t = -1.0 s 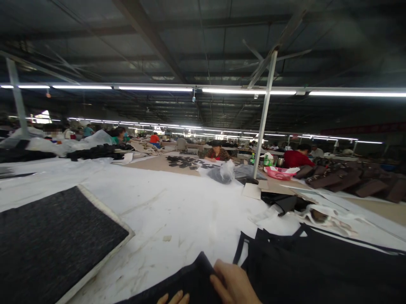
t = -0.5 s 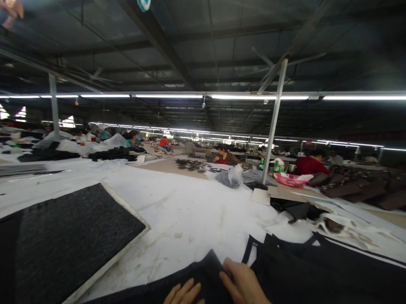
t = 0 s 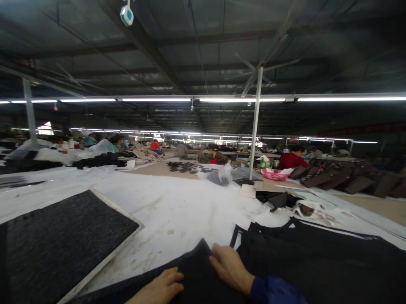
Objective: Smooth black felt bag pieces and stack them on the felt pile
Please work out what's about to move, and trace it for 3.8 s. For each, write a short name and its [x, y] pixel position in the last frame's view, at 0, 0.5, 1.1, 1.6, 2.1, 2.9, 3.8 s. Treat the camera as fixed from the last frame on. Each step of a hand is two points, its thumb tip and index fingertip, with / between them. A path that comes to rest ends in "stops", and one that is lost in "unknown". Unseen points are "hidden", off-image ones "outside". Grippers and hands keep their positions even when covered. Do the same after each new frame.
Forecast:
black felt bag panel: [187, 280] [191, 276] outside outside outside outside outside
left hand: [178, 300]/[188, 287] [194, 238]/[192, 248] [196, 250]/[200, 248] [196, 250]/[201, 249] [193, 251]/[201, 255] [190, 256]/[200, 257] [161, 269]/[169, 274]
right hand: [214, 257]/[216, 260] [213, 256]/[215, 259] [218, 248]/[217, 251] [208, 243]/[206, 246] [207, 244]/[209, 250] [216, 240]/[206, 242] [214, 258]/[195, 255]

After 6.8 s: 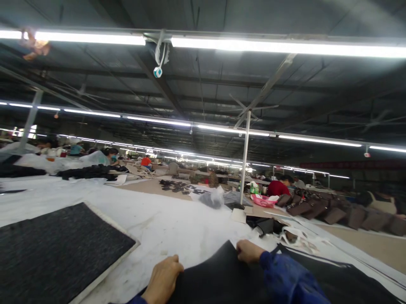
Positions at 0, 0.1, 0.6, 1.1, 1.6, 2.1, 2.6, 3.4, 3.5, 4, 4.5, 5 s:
black felt bag panel: [216, 282] [218, 284] outside outside outside outside outside outside outside outside outside outside
left hand: [175, 271]/[181, 277] [176, 276]/[182, 282] [156, 282]/[164, 282] [141, 287]/[148, 290] [133, 295]/[141, 288] [112, 294]/[121, 293] [113, 294]/[120, 296] [126, 297]/[133, 297] [130, 302]/[138, 300] outside outside outside
right hand: [240, 253]/[234, 250] [235, 254]/[229, 249] [199, 286]/[185, 276] [194, 281]/[175, 279] [177, 286]/[157, 285] [169, 285]/[147, 286] [177, 273]/[165, 270] [256, 259]/[249, 252] [254, 254]/[246, 249] [173, 297]/[159, 296] [177, 300]/[151, 299] outside

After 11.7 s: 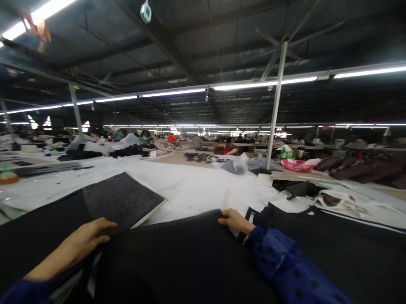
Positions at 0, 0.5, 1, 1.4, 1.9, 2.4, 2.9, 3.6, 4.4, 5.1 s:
black felt bag panel: [178, 262] [185, 265] [193, 265] [205, 260] [222, 260] [223, 262] [225, 263] [224, 267] [224, 264] [210, 271]
left hand: [110, 236]/[116, 228] [118, 232]/[116, 233] [113, 221]/[103, 230] [190, 215]/[192, 216] [217, 216]/[216, 216] [217, 215]/[221, 214] [216, 215]/[221, 216] [214, 215]/[220, 216] [214, 216]/[220, 221] [192, 220]/[199, 223]
right hand: [220, 222]/[218, 224] [228, 222]/[224, 223] [228, 221]/[229, 222] [228, 220]/[229, 221] [232, 218]/[230, 218] [236, 215]/[232, 215] [230, 211]/[226, 212] [228, 212]/[229, 215] [233, 211]/[228, 212] [234, 219]/[220, 219]

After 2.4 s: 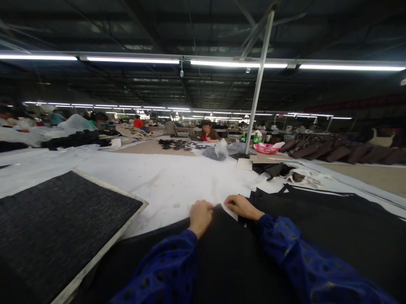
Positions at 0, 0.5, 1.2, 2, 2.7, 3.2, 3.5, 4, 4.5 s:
black felt bag panel: [222, 260] [225, 261] [224, 265] [224, 263] [211, 277] [205, 287] [198, 289] [184, 298] outside
left hand: [210, 210]/[213, 208] [209, 210]/[214, 211] [207, 211]/[213, 211] [208, 212]/[213, 216] [183, 223]/[191, 224] [180, 227]/[188, 230] [180, 227]/[188, 230] [149, 241]/[158, 243] [148, 239]/[161, 239]
right hand: [230, 206]/[225, 207] [224, 204]/[220, 205] [222, 205]/[222, 208] [228, 203]/[221, 205] [229, 212]/[213, 214] [221, 219]/[207, 220] [215, 225]/[197, 220] [204, 226]/[188, 229] [190, 233]/[167, 231]

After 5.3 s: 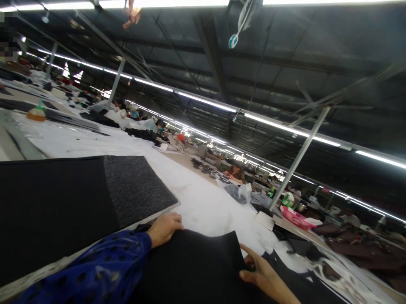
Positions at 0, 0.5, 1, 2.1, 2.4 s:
black felt bag panel: [193, 270] [209, 261] outside outside outside
left hand: [177, 226]/[183, 233] [179, 221]/[186, 226] [210, 246]/[215, 248] [184, 248]/[188, 252] [183, 248]/[186, 253]
right hand: [243, 274]/[237, 247] [254, 248]/[257, 258] unknown

